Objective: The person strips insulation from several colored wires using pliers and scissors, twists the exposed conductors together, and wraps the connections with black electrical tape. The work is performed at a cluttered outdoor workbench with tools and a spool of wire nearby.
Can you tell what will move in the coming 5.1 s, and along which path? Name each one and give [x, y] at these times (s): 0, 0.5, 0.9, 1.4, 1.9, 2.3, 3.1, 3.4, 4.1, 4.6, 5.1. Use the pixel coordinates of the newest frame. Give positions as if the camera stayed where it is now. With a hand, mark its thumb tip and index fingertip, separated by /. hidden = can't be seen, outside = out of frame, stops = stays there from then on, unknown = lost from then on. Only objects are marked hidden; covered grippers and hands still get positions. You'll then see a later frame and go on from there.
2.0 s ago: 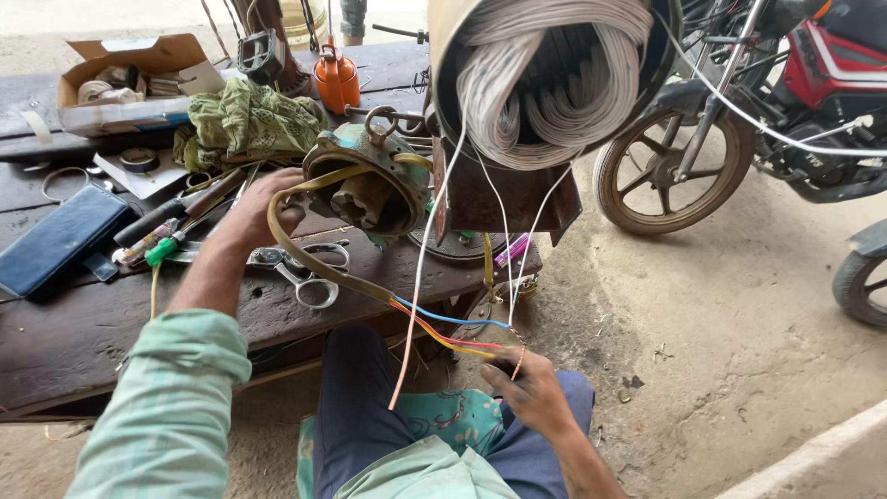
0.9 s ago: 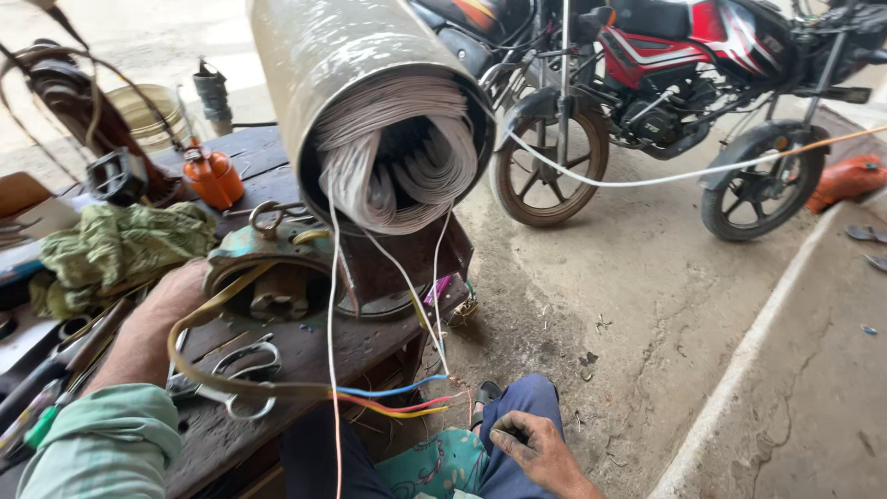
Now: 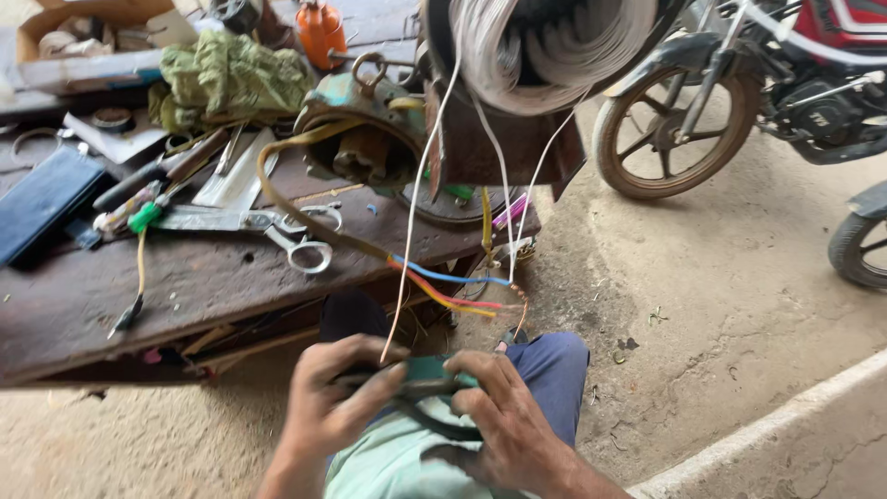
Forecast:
dark metal pliers: [413, 391] [574, 372] [562, 343] [540, 340] [544, 342] [549, 341] [553, 332] [541, 338] [559, 329] [533, 353] [550, 356]
flat cable with red, yellow and blue wires: [330, 233] [336, 236] [337, 232] [338, 228] [339, 224] [339, 225] [336, 228] [336, 225] [336, 225] [338, 223] [350, 230]
joined pair of white lead wires: [516, 208] [518, 210] [517, 209] [518, 207] [518, 206] [517, 206] [513, 208] [512, 207] [511, 204] [514, 205] [501, 196]
left hand: [393, 375]/[396, 360] [480, 305]/[501, 287] [488, 287]/[503, 277] [496, 283]/[510, 276] [503, 288]/[511, 276] [505, 288]/[511, 276] [503, 283]/[512, 274] [500, 286]/[508, 278] [503, 281]/[509, 269] [502, 283]/[508, 271] [512, 284]/[526, 274]
right hand: [430, 454]/[461, 404] [543, 387]/[548, 362] [546, 372]/[554, 339] [540, 386]/[534, 377] [530, 362]/[550, 327] [531, 354]/[555, 334] [539, 359]/[560, 323] [527, 359]/[548, 340] [537, 357]/[545, 323] [557, 378]/[520, 392] [529, 366]/[545, 341]

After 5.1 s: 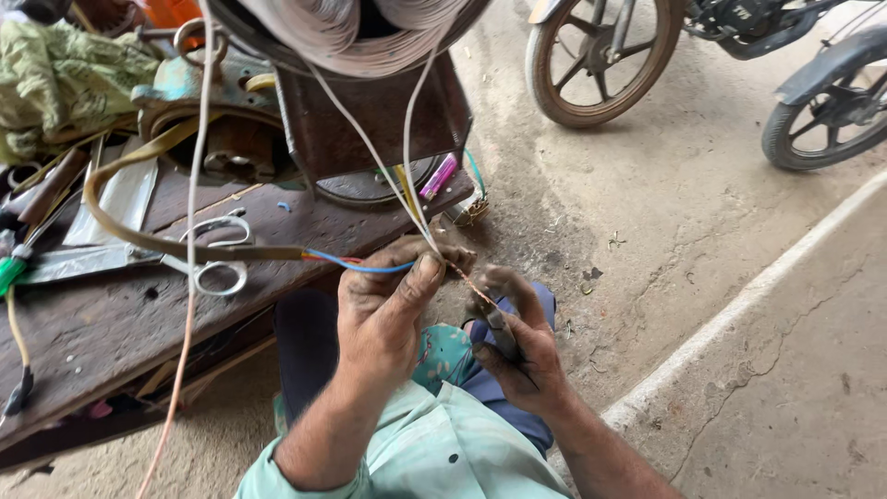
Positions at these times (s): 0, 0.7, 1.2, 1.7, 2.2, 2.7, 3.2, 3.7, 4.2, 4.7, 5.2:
dark metal pliers: [499, 327] [511, 276] [506, 281] [507, 274] [491, 304] [412, 245] [364, 209] [359, 236] [293, 220] [147, 349] [147, 349]
flat cable with red, yellow and blue wires: [222, 254] [224, 256] [221, 255] [216, 254] [215, 251] [223, 249] [225, 256] [188, 256] [155, 282] [178, 281] [119, 299]
left hand: [433, 268]/[449, 253] [440, 278]/[460, 257] [433, 275]/[453, 255] [428, 274]/[445, 257] [432, 273]/[448, 255] [445, 294]/[457, 278] [402, 338]/[410, 293] [371, 374]/[366, 355] [265, 403]/[248, 390] [364, 401]/[359, 382] [296, 392]/[286, 369]
right hand: [479, 342]/[490, 314] [484, 290]/[509, 253] [475, 281]/[519, 279] [477, 288]/[500, 245] [486, 331]/[483, 321] [471, 283]/[475, 263] [381, 238]/[396, 211] [374, 265]/[384, 235] [318, 265]/[333, 229] [358, 384]/[355, 370] [317, 401]/[294, 311]

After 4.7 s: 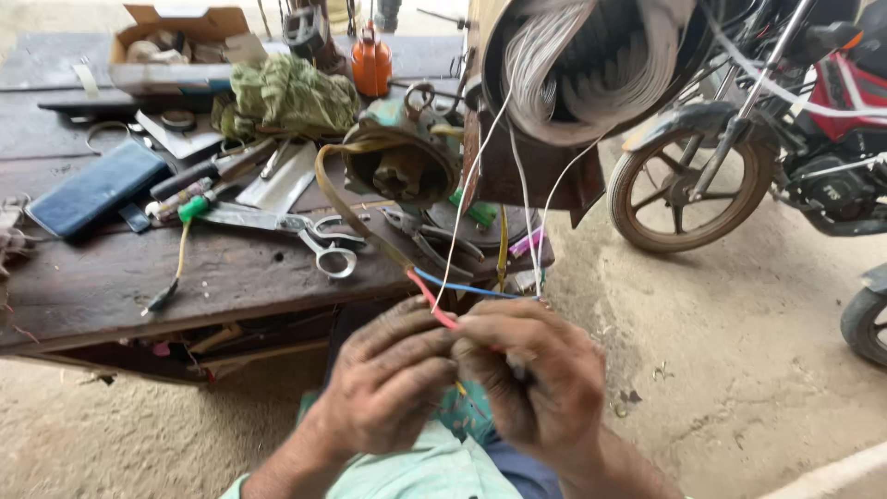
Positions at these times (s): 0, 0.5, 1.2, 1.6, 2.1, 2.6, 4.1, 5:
flat cable with red, yellow and blue wires: [367, 233] [343, 227] [314, 197] [313, 191] [361, 211] [344, 186] [349, 171] [349, 170]
long white lead wire: [463, 197] [463, 197] [463, 197] [467, 173] [503, 199] [510, 186] [528, 160] [530, 154]
left hand: [445, 379]/[452, 357] [418, 338]/[419, 317] [367, 247]/[370, 232] [394, 239]/[399, 224] [504, 275]/[525, 254] [505, 246]/[523, 236] [515, 239]/[523, 224] [524, 244]/[534, 225]
right hand: [463, 349]/[471, 333] [455, 333]/[462, 266] [512, 254]/[518, 229] [444, 237]/[438, 227] [530, 294]/[546, 268] [520, 290]/[543, 262] [558, 262]/[565, 254] [554, 246]/[572, 226]

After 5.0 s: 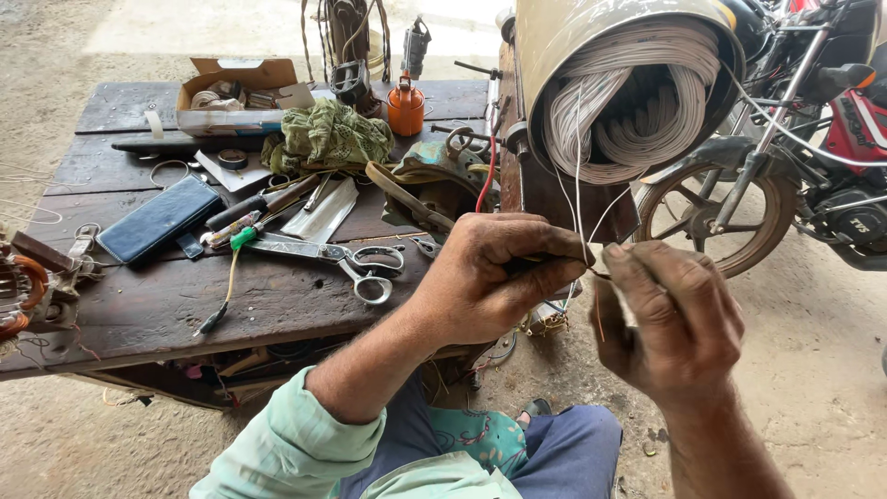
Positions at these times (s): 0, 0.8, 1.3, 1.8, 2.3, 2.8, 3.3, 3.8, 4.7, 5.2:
dark metal pliers: [428, 248] [428, 248] [428, 248] [428, 248] [428, 248] [428, 248] [428, 248] [413, 245] [625, 376] [650, 335]
flat cable with red, yellow and blue wires: [416, 208] [416, 209] [420, 208] [419, 209] [416, 211] [408, 217] [407, 219] [396, 219] [402, 212] [396, 212]
long white lead wire: [578, 194] [558, 211] [566, 206] [559, 218] [566, 204] [572, 196] [567, 195] [558, 193] [561, 201] [553, 199]
left hand: [576, 276]/[585, 258] [555, 275]/[568, 264] [562, 275]/[573, 262] [559, 275]/[567, 259] [568, 277]/[576, 263] [564, 278]/[567, 247] [575, 294]/[570, 250] [540, 273]/[550, 249] [547, 270]/[557, 261] [539, 269]/[552, 256]
right hand: [602, 277]/[619, 259] [588, 290]/[607, 276] [602, 284]/[596, 272] [583, 280]/[586, 274] [576, 291]/[587, 281] [674, 293]/[650, 304] [498, 309]/[510, 286] [454, 292]/[460, 262] [618, 413]/[606, 408] [642, 367]/[662, 330]

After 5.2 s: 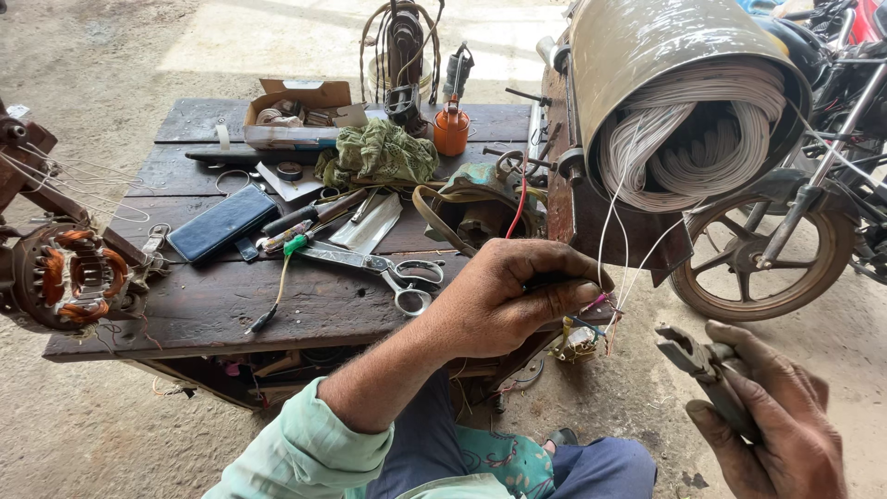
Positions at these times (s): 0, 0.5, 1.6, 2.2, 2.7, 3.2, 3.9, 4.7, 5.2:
dark metal pliers: [714, 374] [723, 346] [709, 311] [694, 314] [737, 343] [758, 370] [712, 363] [736, 346] [810, 321]
right hand: [691, 406]/[713, 369] [699, 380]/[735, 345] [719, 339]/[756, 308] [712, 355]/[746, 330] [733, 363]/[779, 341] [695, 418]/[702, 366] [688, 429]/[693, 411] [679, 418]/[708, 368] [709, 401]/[767, 383]

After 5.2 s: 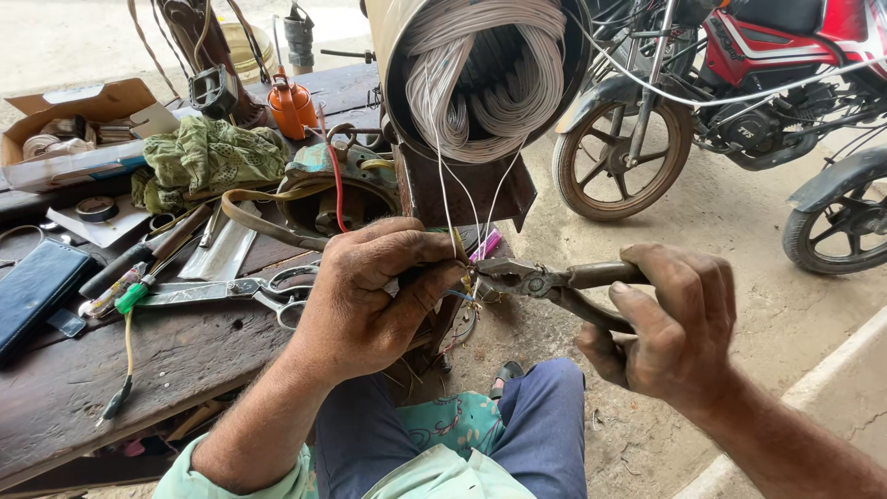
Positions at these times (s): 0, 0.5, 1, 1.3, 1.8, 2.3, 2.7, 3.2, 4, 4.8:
dark metal pliers: [561, 286] [544, 305] [526, 302] [518, 292] [581, 310] [566, 281] [551, 293] [552, 287] hidden hidden
large steel scissors: [247, 290] [247, 290] [247, 290] [247, 290] [247, 290] [247, 290] [247, 290] [247, 290] [247, 290] [275, 285]
flat cable with red, yellow and blue wires: [277, 233] [284, 237] [436, 291] [448, 293] [284, 242] [286, 242] [281, 244] [277, 240] [241, 251] [280, 240]
long white lead wire: [445, 197] [443, 202] [396, 189] [401, 184] [437, 195] stops
left hand: [449, 274]/[451, 260] [453, 276]/[454, 266] [413, 274]/[415, 256] [420, 275]/[421, 257] [450, 273]/[450, 261] [451, 276]/[453, 268] [453, 274]/[456, 263] [448, 270]/[451, 257] [392, 280]/[393, 224] [434, 291]/[418, 244]
right hand: [581, 325]/[621, 294] [563, 367]/[560, 263] [546, 355]/[551, 286] [559, 309]/[567, 262] [592, 364]/[586, 350] [556, 316]/[574, 282] [550, 331]/[565, 295] [562, 321]/[602, 249] [411, 297]/[400, 266] [341, 344]/[350, 331]

